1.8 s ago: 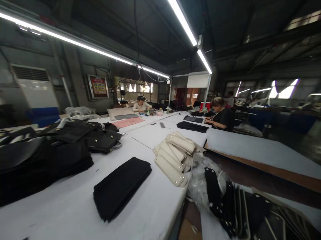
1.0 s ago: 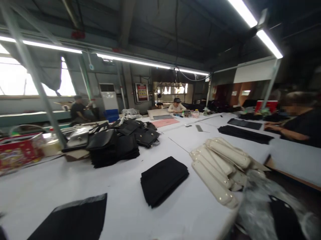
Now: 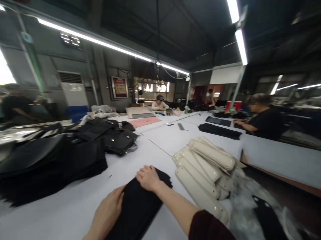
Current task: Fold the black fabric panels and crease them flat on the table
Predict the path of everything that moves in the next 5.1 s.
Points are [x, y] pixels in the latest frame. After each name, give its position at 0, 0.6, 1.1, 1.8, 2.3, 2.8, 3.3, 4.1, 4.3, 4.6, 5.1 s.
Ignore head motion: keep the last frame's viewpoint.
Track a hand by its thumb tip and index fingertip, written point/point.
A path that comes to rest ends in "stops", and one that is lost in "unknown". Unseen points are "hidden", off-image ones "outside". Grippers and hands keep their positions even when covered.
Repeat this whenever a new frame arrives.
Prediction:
black fabric panel: [138, 208] [152, 187] [147, 186] stops
left hand: [123, 194]/[127, 187] outside outside outside unknown
right hand: [138, 175]/[138, 175] [116, 225]/[113, 214] outside outside outside outside outside unknown

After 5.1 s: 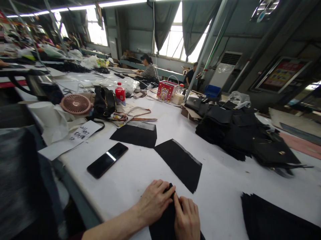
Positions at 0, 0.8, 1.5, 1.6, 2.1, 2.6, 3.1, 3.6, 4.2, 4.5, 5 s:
black fabric panel: [170, 221] [169, 219] [169, 218] [169, 219] [172, 227] [175, 236] outside outside outside outside outside
left hand: [171, 200]/[177, 189] [172, 199]/[176, 186] [171, 199]/[175, 186] [171, 199]/[175, 186] [172, 201]/[178, 191] [172, 203]/[179, 194] [172, 208]/[182, 199] [173, 215]/[187, 206] [177, 226]/[194, 219] [182, 230]/[198, 225] [187, 239]/[205, 236]
right hand: [179, 206]/[174, 194] [178, 206]/[173, 195] [177, 205]/[173, 194] [178, 205]/[174, 194] [180, 206]/[175, 194] [186, 215]/[180, 201] [192, 226]/[185, 209] [198, 235]/[190, 219] outside/[196, 231] outside/[201, 238] outside

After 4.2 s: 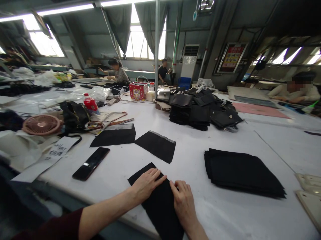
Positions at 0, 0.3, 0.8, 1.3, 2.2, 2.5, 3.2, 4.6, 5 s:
black fabric panel: [159, 199] [159, 199] [160, 200] [161, 201] [160, 202] [160, 202] [161, 202] [183, 199] [233, 196]
left hand: [156, 186]/[167, 176] [160, 186]/[170, 179] [163, 190]/[174, 183] [167, 195]/[178, 187] [173, 201]/[184, 194] [175, 201]/[185, 196] [177, 206]/[188, 201] [160, 190]/[161, 192] unknown
right hand: [176, 190]/[169, 182] [180, 194]/[172, 185] [182, 197]/[175, 189] [185, 201]/[178, 193] [189, 207]/[182, 198] [192, 210]/[184, 202] [200, 217]/[191, 211] [196, 205]/[192, 195] [258, 194]/[248, 183]

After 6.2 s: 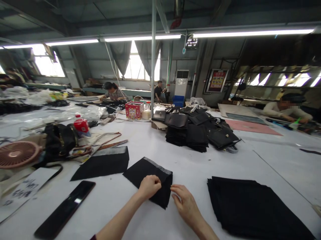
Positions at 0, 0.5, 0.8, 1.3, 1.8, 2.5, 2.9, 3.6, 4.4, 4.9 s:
black fabric panel: [150, 179] [103, 168] [68, 160] outside outside outside outside outside outside [149, 234]
right hand: [176, 195]/[169, 191] [168, 183]/[166, 185] [169, 183]/[165, 183] [167, 214]/[166, 226] [158, 233]/[157, 228] [159, 224]/[152, 213] [156, 227]/[148, 212] [155, 227]/[145, 213] [155, 227]/[147, 215] [158, 227]/[148, 216]

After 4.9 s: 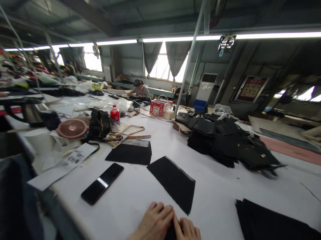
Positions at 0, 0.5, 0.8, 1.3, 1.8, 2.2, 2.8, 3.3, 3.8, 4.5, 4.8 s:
black fabric panel: [171, 233] [168, 226] outside outside outside outside outside outside outside stops
left hand: [172, 222]/[175, 215] [166, 214]/[171, 204] [167, 214]/[174, 207] [166, 220]/[176, 208] [170, 223]/[179, 211] [173, 229]/[183, 219] [177, 237]/[189, 228] outside/[194, 238] outside outside outside

